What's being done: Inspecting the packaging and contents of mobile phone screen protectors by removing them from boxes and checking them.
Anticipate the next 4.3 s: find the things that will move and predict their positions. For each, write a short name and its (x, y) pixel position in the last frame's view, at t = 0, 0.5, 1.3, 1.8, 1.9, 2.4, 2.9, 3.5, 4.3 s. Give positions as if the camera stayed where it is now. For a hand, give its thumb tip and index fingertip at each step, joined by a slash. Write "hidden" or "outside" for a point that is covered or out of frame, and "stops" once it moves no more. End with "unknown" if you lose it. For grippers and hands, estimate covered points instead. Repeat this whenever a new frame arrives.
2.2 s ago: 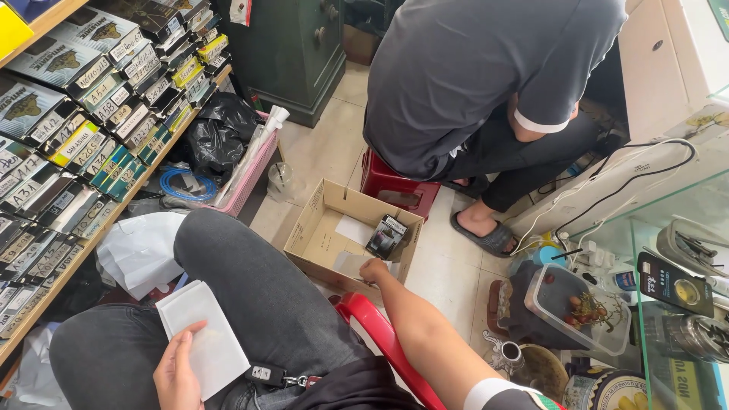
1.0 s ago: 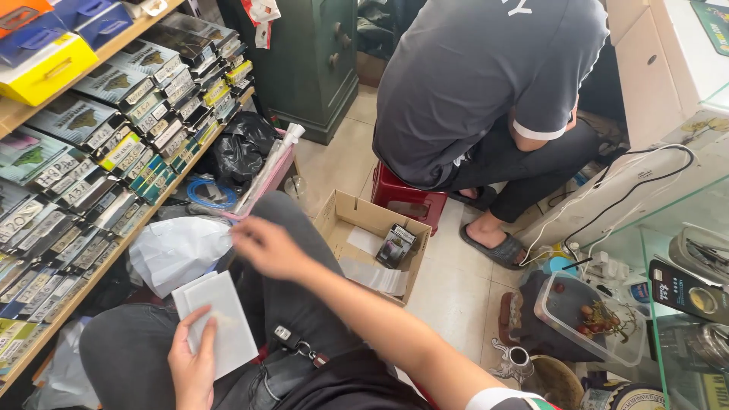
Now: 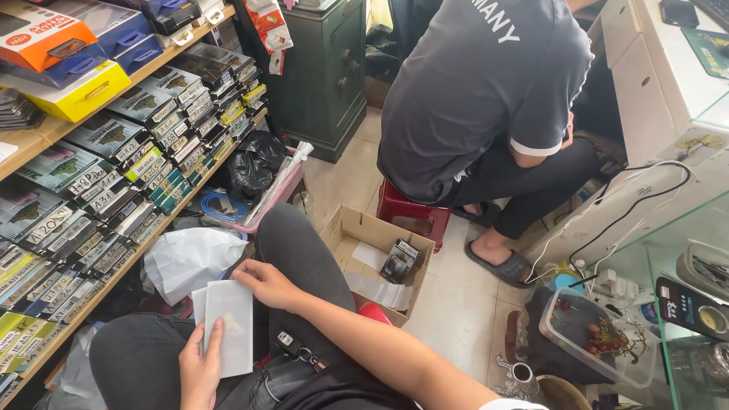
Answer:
white paper sleeve: (230, 327) (235, 327) (214, 329) (222, 353) (223, 354) (216, 355) (224, 357) (224, 353) (217, 353)
black screen protector with gold logo: hidden hidden (251, 253) (230, 292) (229, 294) (212, 292) (226, 300) (224, 288) (207, 290)
white paper sleeve: (198, 305) (205, 304) (196, 310) (190, 313) (189, 316) (175, 323) (190, 316) (187, 315) (172, 322)
left hand: (218, 321)/(225, 318) (224, 322)/(231, 317) (200, 326)/(202, 322) (211, 326)/(218, 320) (210, 329)/(217, 323) (195, 331)/(208, 324) (207, 328)/(219, 324) (201, 329)/(213, 322) (191, 333)/(205, 326)
right hand: (236, 272)/(232, 281) (237, 266)/(238, 272) (263, 236)/(263, 244) (235, 273)/(246, 237) (236, 270)/(236, 240) (210, 342)/(193, 333) (227, 273)/(221, 249) (216, 318)/(200, 313) (213, 355)/(192, 342)

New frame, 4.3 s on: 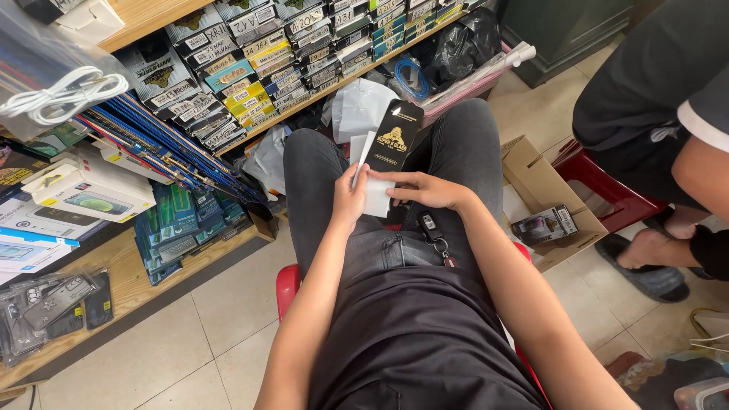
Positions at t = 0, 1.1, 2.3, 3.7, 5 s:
white paper sleeve: (376, 195) (374, 193) (376, 192) hidden (377, 158)
white paper sleeve: (358, 149) (351, 151) (355, 151) hidden (363, 118)
right hand: (384, 193)/(369, 174) (384, 191)/(372, 178) (393, 167)/(380, 169) (432, 101)/(422, 82) (431, 53)/(428, 39)

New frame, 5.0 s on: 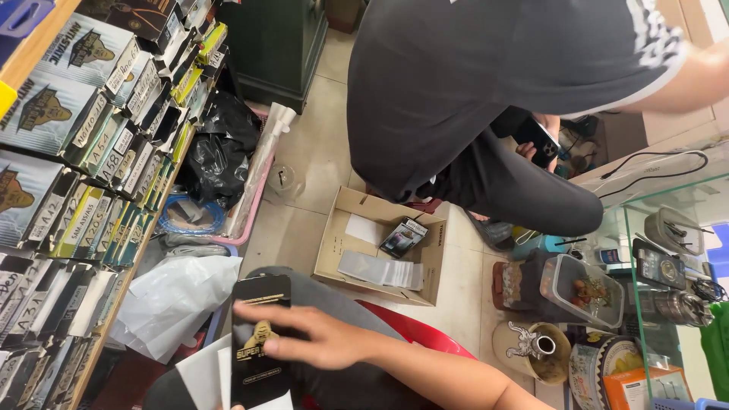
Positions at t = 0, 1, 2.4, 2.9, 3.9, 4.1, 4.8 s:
white paper sleeve: (264, 402) outside (238, 402) (249, 402) (251, 402) (250, 401) (245, 402)
black screen protector with gold logo: (261, 338) (215, 340) (201, 334) (221, 328) (225, 325) (225, 324) (215, 326)
white paper sleeve: (200, 375) (180, 386) (175, 385) (194, 370) (197, 368) (196, 369) (186, 376)
left hand: (251, 392)/(246, 381) (202, 405)/(217, 388) (202, 396)/(213, 383) (218, 389)/(226, 374) (221, 388)/(227, 372) (219, 391)/(227, 375) (209, 393)/(222, 377)
right hand: (270, 345)/(240, 309) (236, 394)/(195, 377) (236, 346)/(217, 347) (235, 364)/(203, 338) (242, 389)/(204, 371) (236, 388)/(211, 387) (241, 386)/(214, 381)

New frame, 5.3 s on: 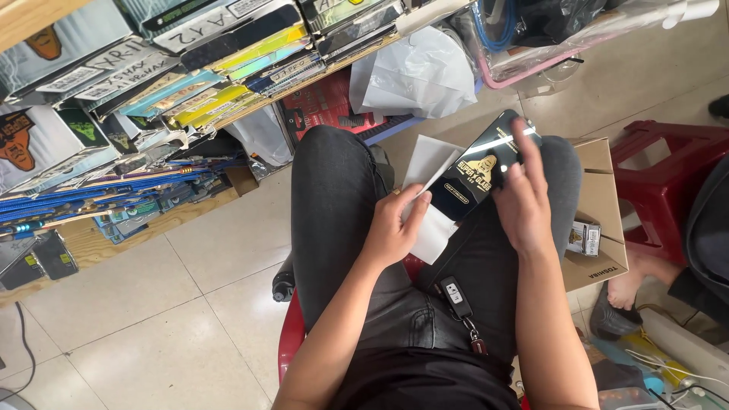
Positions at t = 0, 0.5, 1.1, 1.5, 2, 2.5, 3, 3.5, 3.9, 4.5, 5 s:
black screen protector with gold logo: (478, 166) (457, 148) (471, 155) (468, 155) (479, 164) (471, 153) (479, 163) (453, 139) (484, 156) (488, 156) (509, 143)
white paper sleeve: (429, 163) (401, 154) (417, 159) (414, 157) (426, 162) (414, 158) (427, 162) (400, 152) (431, 162) stops
left hand: (430, 198)/(435, 196) (406, 187)/(414, 183) (421, 193)/(427, 188) (416, 191)/(422, 188) (427, 198)/(433, 192) (417, 191)/(425, 187) (429, 197)/(433, 194) (406, 187)/(416, 184) (437, 200)/(441, 196) (424, 192)/(428, 198) (440, 199)/(437, 203)
right hand: (514, 168)/(516, 125) (455, 206)/(440, 181) (482, 178)/(463, 166) (472, 180)/(475, 138) (482, 175)/(482, 139) (444, 221)/(427, 187) (499, 163)/(533, 118) (468, 194)/(471, 148) (482, 167)/(476, 154) (483, 167)/(481, 161) (507, 161)/(511, 139)

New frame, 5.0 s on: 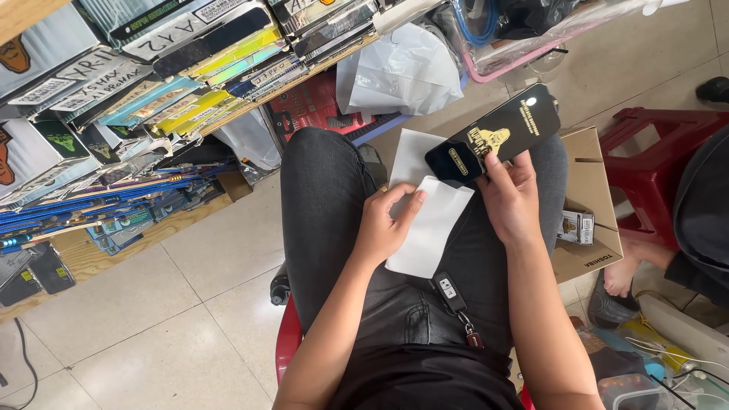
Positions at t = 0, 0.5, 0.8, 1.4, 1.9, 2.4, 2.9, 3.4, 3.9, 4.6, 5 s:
white paper sleeve: (429, 228) (427, 228) (427, 232) (434, 229) (577, 178) (519, 222) (526, 216) (655, 288) hidden hidden hidden
black screen protector with gold logo: (492, 136) (468, 151) (473, 162) hidden hidden hidden hidden hidden hidden hidden hidden
white paper sleeve: (415, 158) (414, 157) (419, 160) (424, 158) (427, 185) (436, 192) (434, 192) (435, 193) (423, 194) (401, 177) (393, 175)
left hand: (427, 195)/(424, 199) (420, 193)/(420, 198) (426, 197)/(424, 200) (421, 192)/(423, 193) (416, 184)/(430, 185) (427, 192)/(437, 192) (425, 191)/(437, 193) (432, 200)/(432, 187) (426, 198)/(409, 154) (374, 172)/(377, 162) (395, 176)/(385, 163)
right hand: (491, 153)/(494, 132) (471, 165)/(468, 141) (490, 160)/(511, 123) (459, 181)/(458, 188) (633, 182)/(661, 157) (531, 240)/(546, 238) (533, 246)/(544, 240) (543, 159)/(534, 135) (448, 151)/(445, 142) (414, 234)/(401, 217) (404, 238)/(404, 230)

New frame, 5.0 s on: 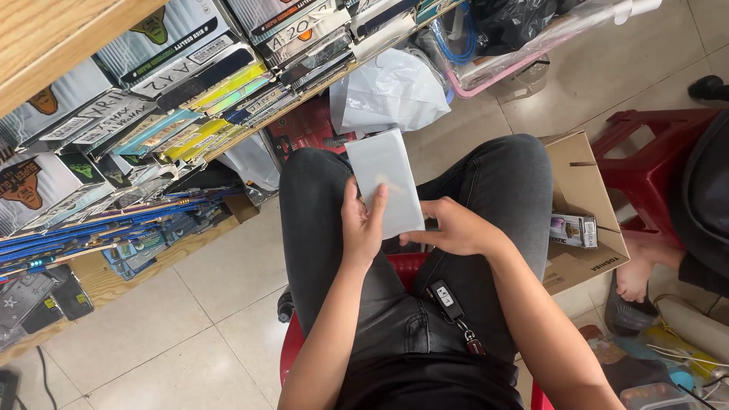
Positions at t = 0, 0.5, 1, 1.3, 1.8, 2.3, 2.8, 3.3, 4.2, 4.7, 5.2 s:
white paper sleeve: (385, 183) (406, 192) (425, 203) (423, 208) (419, 217) (414, 219) (408, 217) stops
black screen protector with gold logo: hidden (408, 148) (454, 145) (499, 133) (455, 154) (440, 154) (430, 148) (430, 148) (424, 144) (430, 150) (422, 145)
left hand: (386, 183)/(377, 173) (402, 198)/(401, 189) (424, 208)/(420, 204) (417, 205)/(414, 202) (419, 207)/(422, 205) (407, 204)/(410, 199) (400, 201)/(403, 195) (401, 199)/(407, 195) (395, 196)/(403, 191) (403, 197)/(408, 191) (397, 195)/(399, 188)
right hand: (399, 242)/(399, 235) (424, 195)/(420, 173) (454, 148)/(452, 146) (529, 124)/(519, 102) (474, 135)/(466, 131) (458, 160)/(469, 117) (424, 184)/(404, 174) (413, 211)/(396, 173) (414, 214)/(392, 189) (438, 171)/(435, 132) (427, 185)/(409, 165)

